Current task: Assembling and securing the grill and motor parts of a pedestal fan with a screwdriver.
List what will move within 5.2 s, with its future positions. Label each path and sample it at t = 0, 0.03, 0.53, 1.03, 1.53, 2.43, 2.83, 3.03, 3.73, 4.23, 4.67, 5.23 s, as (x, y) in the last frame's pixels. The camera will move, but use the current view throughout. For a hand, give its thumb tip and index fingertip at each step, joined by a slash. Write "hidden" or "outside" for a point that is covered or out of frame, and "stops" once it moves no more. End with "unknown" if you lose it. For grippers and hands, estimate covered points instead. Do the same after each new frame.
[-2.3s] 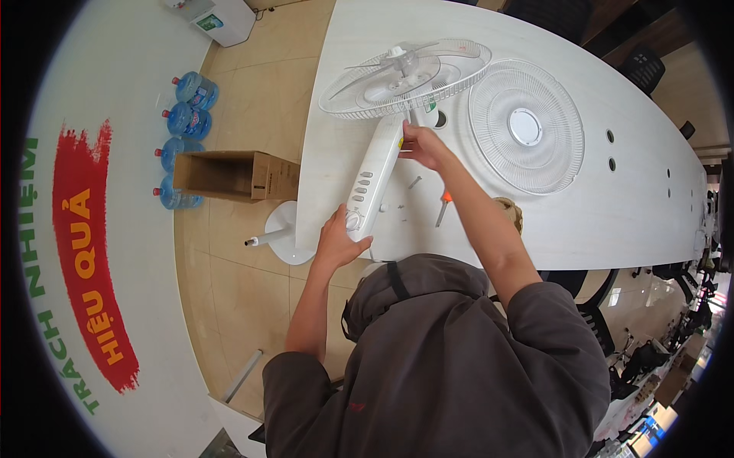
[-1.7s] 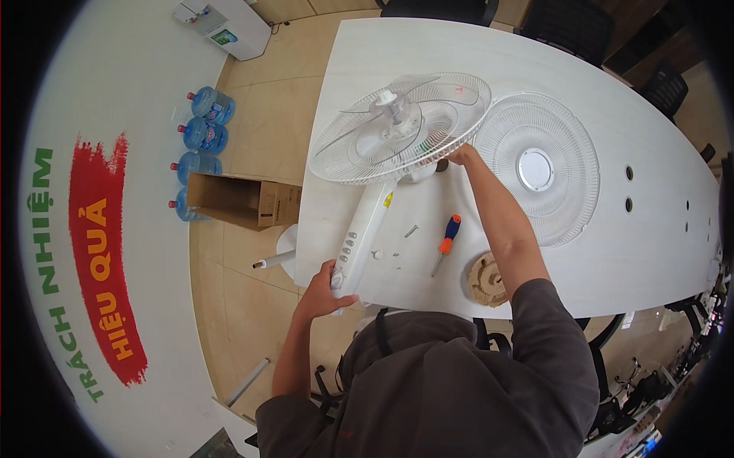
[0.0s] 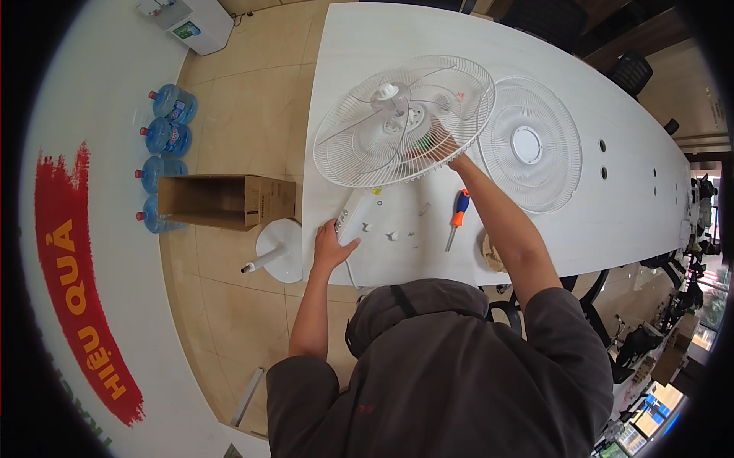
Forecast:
white fan body with rear grill: (400, 135) (401, 136) (401, 132) (402, 130) (379, 124) (389, 134) (390, 141) (389, 140) (389, 133) stops
clear plastic fan blade: (391, 102) (392, 102) (390, 100) (390, 101) (377, 95) (396, 111) (402, 122) (398, 121) stops
white blade lock cap: (388, 90) (388, 90) (387, 90) (387, 91) (375, 85) (398, 103) (405, 117) stops
left hand: (357, 243)/(334, 219) (357, 242)/(334, 219) (352, 229)/(336, 213) (380, 207)/(364, 181) (359, 194)/(341, 176) (344, 195)/(333, 168) (352, 209)/(331, 178) (349, 208)/(329, 179) (403, 161)/(371, 128) (407, 157)/(371, 126) stops
right hand: (412, 150)/(422, 116) (412, 148)/(423, 115) (480, 116)/(473, 114) (467, 125)/(470, 103) (471, 146)/(466, 108) (479, 166)/(467, 129) (459, 122)/(468, 103) (406, 129)/(412, 105) (398, 129)/(403, 106) (399, 130)/(398, 109) (405, 130)/(410, 115) (402, 133)/(421, 118)

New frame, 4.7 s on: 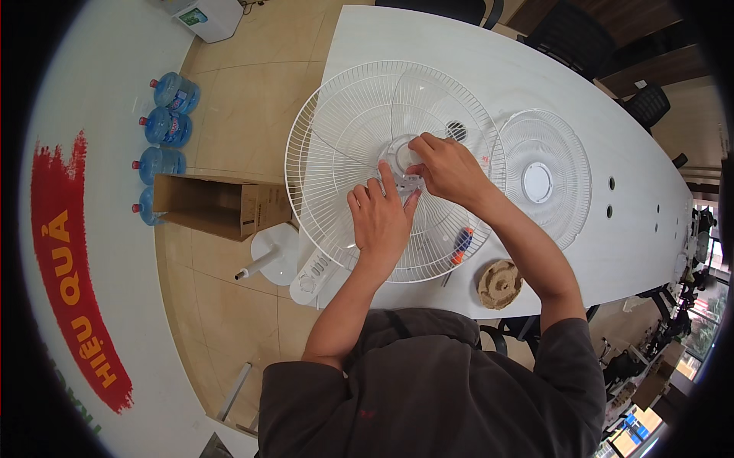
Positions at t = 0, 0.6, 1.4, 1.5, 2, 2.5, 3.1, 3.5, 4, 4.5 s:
white blade lock cap: (408, 156) (408, 152) (407, 151) (406, 152) (415, 158) (412, 156) (412, 158) (413, 156) (433, 120) (432, 276)
right hand: (413, 168)/(420, 154) (409, 171)/(431, 155) (395, 154)/(425, 153) (396, 151)/(426, 151) (426, 158)/(439, 147) (424, 150)/(424, 122) (409, 175)/(421, 140) (417, 162)/(423, 132) (426, 144)/(431, 114) (423, 286)/(431, 265)

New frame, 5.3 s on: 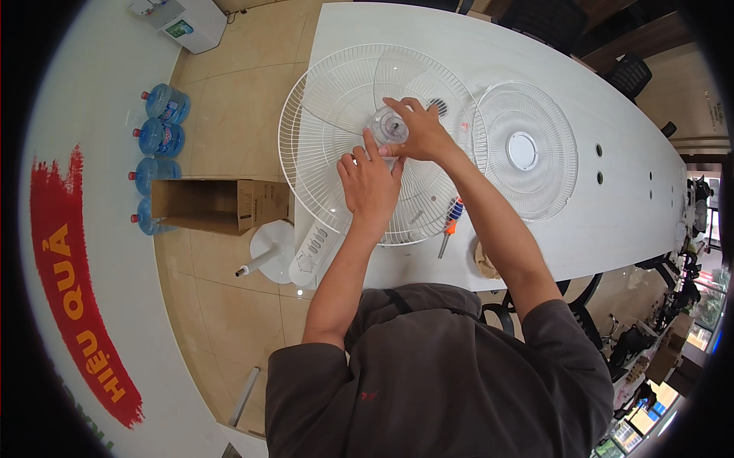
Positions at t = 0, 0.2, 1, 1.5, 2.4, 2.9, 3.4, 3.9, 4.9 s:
clear plastic fan blade: (390, 127) (394, 124) (564, 125) (566, 211) (519, 148) (528, 149) stops
left hand: (398, 161)/(364, 134) (344, 162)/(295, 148) (299, 173)/(307, 168) (280, 171)/(287, 169) (275, 179)/(285, 177) (289, 173)/(300, 170) (327, 213)/(301, 192) (343, 237)/(322, 208) (362, 244)/(359, 232)
right hand: (381, 156)/(388, 104) (381, 155)/(389, 102) (560, 130)/(576, 106) (554, 212)/(575, 205) (514, 142)/(536, 130) (466, 132)/(482, 120) (474, 132)/(472, 117) (466, 105)/(460, 93) (447, 66)/(446, 71)

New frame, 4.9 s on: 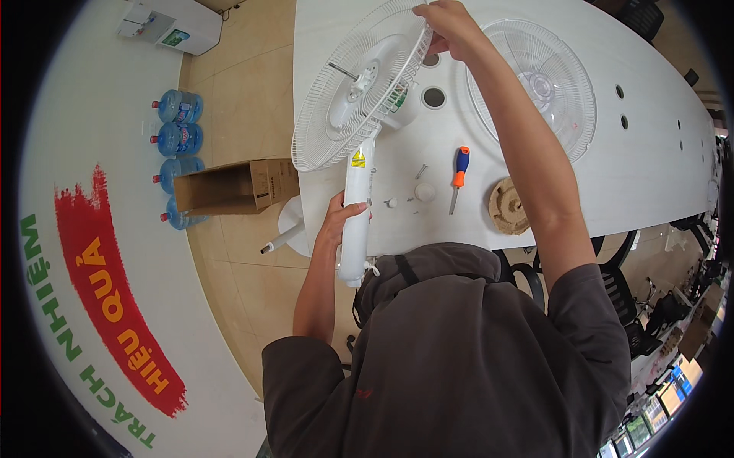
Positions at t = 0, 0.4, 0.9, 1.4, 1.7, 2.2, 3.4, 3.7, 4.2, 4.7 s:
white fan body with rear grill: (369, 103) (368, 103) (371, 104) (368, 98) (367, 94) (369, 93) (351, 88) (357, 87) (361, 86) (372, 91)
left hand: (364, 205)/(365, 194) (360, 204)/(363, 194) (373, 208)/(352, 192) (361, 194)/(331, 179) (367, 189)/(333, 176) (368, 179)/(374, 173) (393, 157)/(365, 153) (395, 154)/(374, 150) (390, 152)/(399, 151) (417, 168)/(409, 156)
right hand: (413, 10)/(419, 17) (413, 1)/(418, 11) (434, 6)/(443, 10) (439, 10)/(443, 16) (434, 32)/(451, 21) (454, 43)/(454, 20) (429, 102)/(423, 92) (436, 106)/(428, 94) (439, 98)/(432, 90) (448, 106)/(442, 96)

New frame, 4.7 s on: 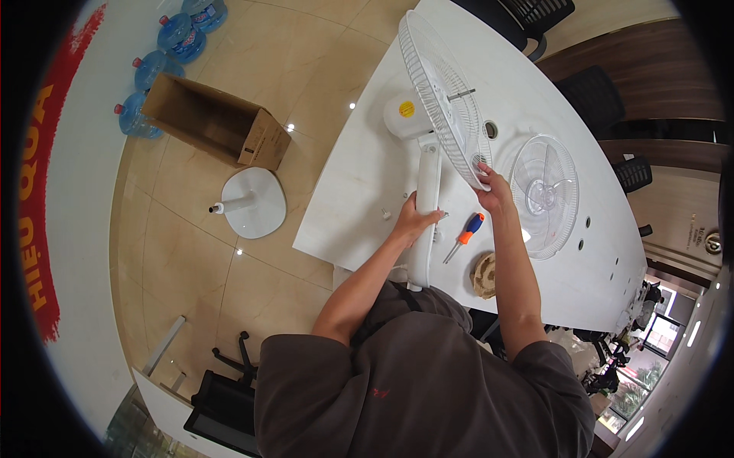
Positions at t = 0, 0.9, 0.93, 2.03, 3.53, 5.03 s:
orange and blue screwdriver: (464, 237) (464, 237) (464, 237) (464, 237) (464, 237) (526, 162)
left hand: (441, 212)/(433, 197) (451, 222)/(438, 201) (452, 222)/(438, 201) (428, 193)/(447, 197) (440, 201)/(450, 207) (450, 213)/(445, 209)
right hand: (480, 174)/(477, 162) (494, 182)/(489, 169) (494, 180)/(489, 168) (499, 139)/(486, 134) (497, 155)/(485, 152) (488, 158)/(508, 141)

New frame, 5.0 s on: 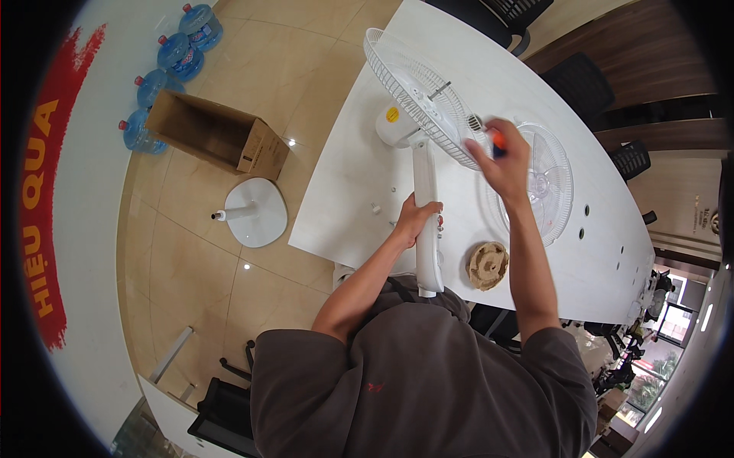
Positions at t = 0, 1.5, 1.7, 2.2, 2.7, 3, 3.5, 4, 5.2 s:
white fan body with rear grill: (417, 124) (403, 103) (414, 103) (415, 105) (415, 105) (420, 106) (425, 104) (420, 107) (445, 114)
orange and blue screwdriver: (495, 139) (559, 175) (541, 205) (477, 166) (464, 164) (466, 155) (483, 154) (483, 165) (494, 151)
left hand: (439, 205)/(435, 202) (432, 180)/(415, 162) (438, 181)/(419, 161) (438, 183)/(420, 164) (438, 185)/(418, 165) (440, 187)/(422, 165) (441, 197)/(422, 170) (441, 202)/(424, 178) (452, 202)/(433, 174)
right hand: (465, 144)/(483, 126) (555, 176)/(580, 157) (559, 233)/(599, 205) (482, 182)/(507, 169) (473, 183)/(490, 172) (483, 180)/(492, 159) (500, 180)/(512, 153) (504, 189)/(536, 159) (503, 162)/(519, 134)

